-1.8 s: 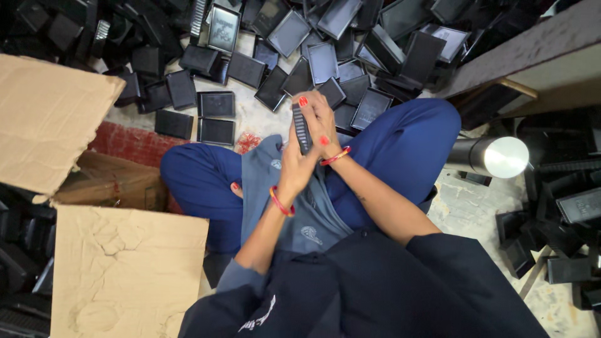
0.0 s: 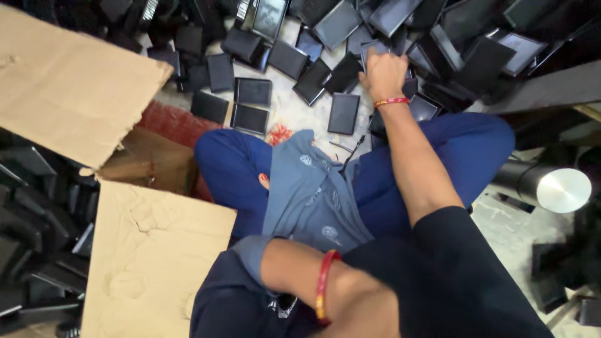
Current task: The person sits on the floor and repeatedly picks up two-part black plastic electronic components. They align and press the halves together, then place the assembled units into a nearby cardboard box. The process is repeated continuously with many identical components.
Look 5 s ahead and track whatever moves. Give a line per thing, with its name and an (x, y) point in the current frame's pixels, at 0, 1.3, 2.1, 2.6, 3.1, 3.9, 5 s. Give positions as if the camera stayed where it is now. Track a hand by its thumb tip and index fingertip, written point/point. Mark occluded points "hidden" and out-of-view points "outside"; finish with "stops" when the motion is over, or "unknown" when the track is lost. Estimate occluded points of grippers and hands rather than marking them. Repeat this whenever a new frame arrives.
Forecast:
black ribbed plastic case base: (344, 114) (302, 112) (312, 115) (329, 124) (311, 144) hidden hidden
black plastic case lid: (374, 54) (327, 102) (335, 117) (336, 128) (315, 148) hidden hidden
black ribbed plastic case base: hidden hidden (344, 80) (344, 80) (344, 80) (321, 126) (315, 93)
left hand: outside (298, 119)/(298, 96) (308, 116)/(308, 97) (345, 138)/(333, 106) (308, 157)/(303, 141) (309, 125)/(306, 107) (310, 97)/(307, 81)
right hand: (360, 73)/(374, 58) (336, 102)/(337, 68) (336, 104)/(329, 79) (336, 106)/(338, 97) (323, 102)/(322, 113) (318, 136)/(328, 119) (339, 80)/(349, 58)

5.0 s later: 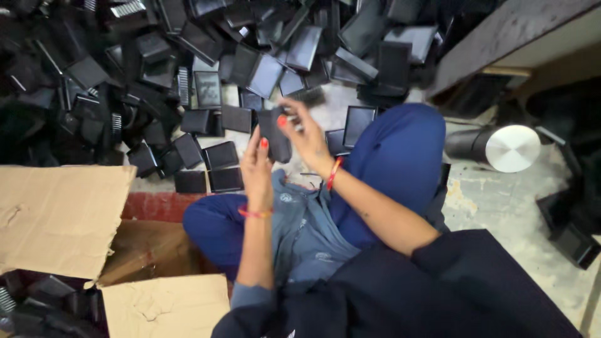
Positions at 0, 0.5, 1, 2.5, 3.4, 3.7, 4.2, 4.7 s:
black ribbed plastic case base: (269, 137) (274, 157) (280, 155) (302, 176) hidden hidden hidden hidden
black plastic case lid: (279, 130) (283, 158) (286, 156) (302, 170) hidden hidden hidden hidden
black ribbed plastic case base: hidden (307, 114) (307, 114) (307, 114) (277, 160) (265, 185) (265, 182) (276, 178)
black plastic case lid: hidden (291, 81) (291, 81) (291, 81) (291, 81) (291, 81) (288, 100) (282, 174)
left hand: (265, 142)/(261, 129) (272, 161)/(272, 151) (273, 159)/(277, 143) (299, 189)/(289, 174) (295, 162)/(268, 143) (260, 181)/(267, 165) (247, 177)/(261, 159) (268, 172)/(265, 157)
right hand: (277, 122)/(279, 101) (280, 148)/(274, 135) (283, 147)/(277, 129) (298, 133)/(308, 139) (273, 152)/(268, 135) (295, 79)/(289, 65) (283, 114)/(283, 77) (268, 171)/(259, 151)

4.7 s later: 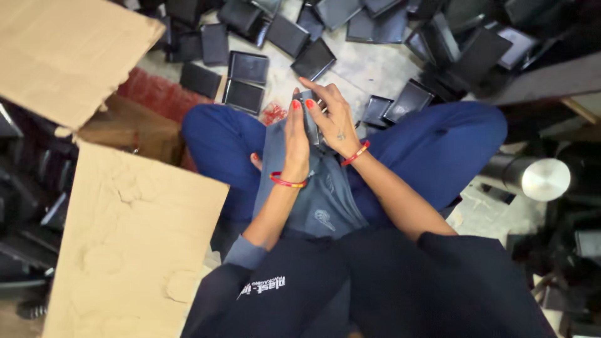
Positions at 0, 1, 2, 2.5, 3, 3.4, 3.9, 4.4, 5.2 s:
black ribbed plastic case base: (409, 102) (409, 102) (409, 102) (339, 89) (316, 125) (321, 146) (300, 135) (305, 136) (316, 152)
black plastic case lid: hidden hidden (413, 55) (348, 92) (321, 121) (339, 137) (328, 124) (328, 125) (332, 148)
right hand: (306, 106)/(303, 82) (366, 128)/(367, 95) (413, 44)/(424, 32) (346, 79)/(345, 55) (322, 122)/(315, 104) (330, 134)/(329, 122) (321, 123)/(322, 93) (325, 118)/(317, 96) (329, 117)/(338, 124)

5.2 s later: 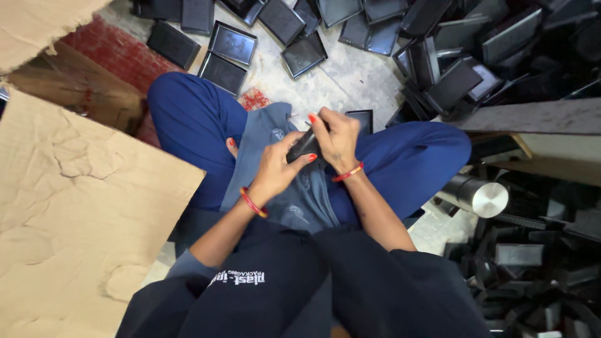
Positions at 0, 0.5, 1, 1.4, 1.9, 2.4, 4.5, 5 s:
black ribbed plastic case base: (303, 147) (269, 142) (280, 161) (285, 152) (289, 146) (285, 163) hidden hidden
black plastic case lid: (309, 146) (275, 142) (287, 163) (296, 155) (300, 148) (294, 165) hidden hidden
black ribbed plastic case base: (304, 54) (300, 61) (299, 113) (291, 97) (294, 104) (306, 132) hidden hidden
black plastic case lid: (340, 8) (340, 8) (340, 8) (340, 8) (355, 18) (333, 114) hidden hidden
black ribbed plastic case base: (360, 121) (360, 121) (360, 121) (360, 121) (360, 121) hidden (351, 123) (325, 129)
left hand: (309, 158)/(304, 137) (263, 116)/(279, 117) (301, 125)/(314, 116) (301, 112)/(312, 103) (291, 102)/(307, 104) (312, 125)/(322, 115) unknown
right hand: (312, 114)/(318, 123) (302, 80)/(307, 73) (314, 115)/(312, 103) (317, 80)/(312, 61) (338, 20)/outside (326, 126)/(337, 96) (353, 114)/(357, 103) (341, 125)/(340, 120)

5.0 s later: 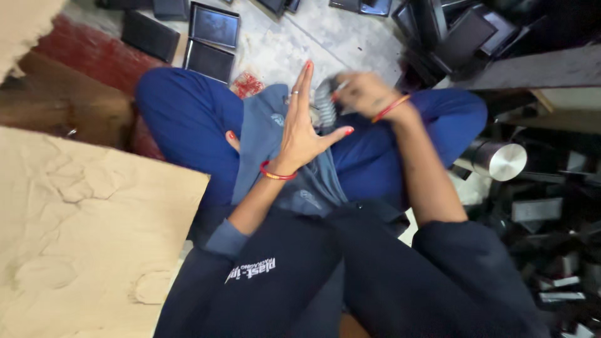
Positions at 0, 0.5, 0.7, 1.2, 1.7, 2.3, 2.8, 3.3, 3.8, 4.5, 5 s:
black ribbed plastic case base: (325, 103) (283, 104) (285, 100) (289, 102) (292, 108) (321, 108) (311, 116) (305, 127) (299, 133) (299, 135) (282, 148)
black plastic case lid: hidden outside (336, 42) (310, 97) (299, 106) (324, 106) (303, 118) (297, 127) (292, 133) (292, 135) (278, 147)
black ribbed plastic case base: hidden hidden hidden hidden hidden outside outside (293, 88) (293, 92) (294, 94) (290, 114)
black plastic case lid: hidden hidden hidden hidden hidden hidden hidden hidden hidden outside (304, 99)
left hand: (344, 126)/(305, 66) (253, 90)/(276, 73) (258, 85)/(279, 67) (267, 90)/(280, 71) (277, 91)/(284, 80) (327, 117)/(321, 103) (285, 88)/(299, 92) (288, 83)/(302, 82) (277, 83)/(298, 83) (281, 88)/(297, 84) (285, 106)/(292, 102)
right hand: (341, 98)/(340, 93) outside (364, 36)/(362, 29) (310, 92)/(307, 70) (290, 102)/(287, 73) (321, 74)/(334, 83) (281, 11)/outside (307, 81)/(296, 72) outside outside (295, 107)/(295, 71)

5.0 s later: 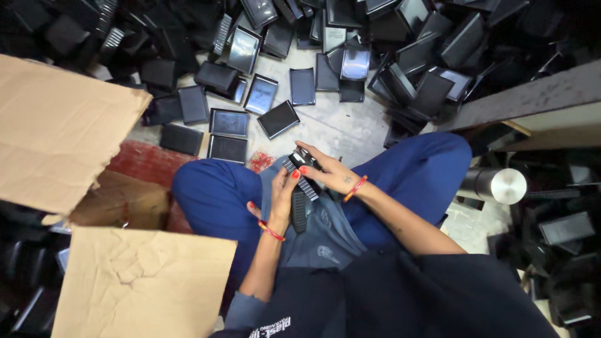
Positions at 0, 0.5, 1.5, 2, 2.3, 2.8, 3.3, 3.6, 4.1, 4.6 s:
black ribbed plastic case base: (299, 210) (291, 213) (279, 191) (288, 185) (29, 276) hidden hidden hidden hidden hidden
black plastic case lid: (295, 210) (287, 214) (280, 196) (289, 190) (31, 282) hidden hidden hidden hidden hidden
black ribbed plastic case base: (300, 178) (301, 184) (268, 170) (290, 172) (3, 257) hidden hidden hidden hidden hidden
black plastic case lid: (310, 164) (309, 177) (269, 165) (289, 167) (2, 251) hidden hidden hidden hidden hidden
black ribbed plastic case base: (279, 119) (279, 119) (279, 119) (279, 119) (279, 119) (279, 119) (273, 121) (260, 123) (294, 181) (284, 182)
black plastic case lid: (302, 86) (302, 86) (302, 86) (302, 86) (302, 86) (302, 86) (303, 88) (304, 91) (307, 170) (314, 167)
left hand: (294, 173)/(300, 168) (291, 173)/(293, 166) (253, 168)/(241, 156) (310, 178)/(294, 164) (70, 226)/(22, 234) (289, 131)/(245, 97) (278, 137)/(256, 114) (256, 132)/(252, 121) (296, 176)/(284, 150) (269, 164)/(275, 149)
right hand: (303, 172)/(298, 143) (305, 165)/(292, 149) (288, 209)/(282, 163) (285, 208)/(289, 182) (287, 215)/(278, 199) (296, 216)/(287, 201) (314, 103)/(310, 99) (314, 109)/(314, 100) (312, 154)/(300, 143) (315, 162)/(301, 139)

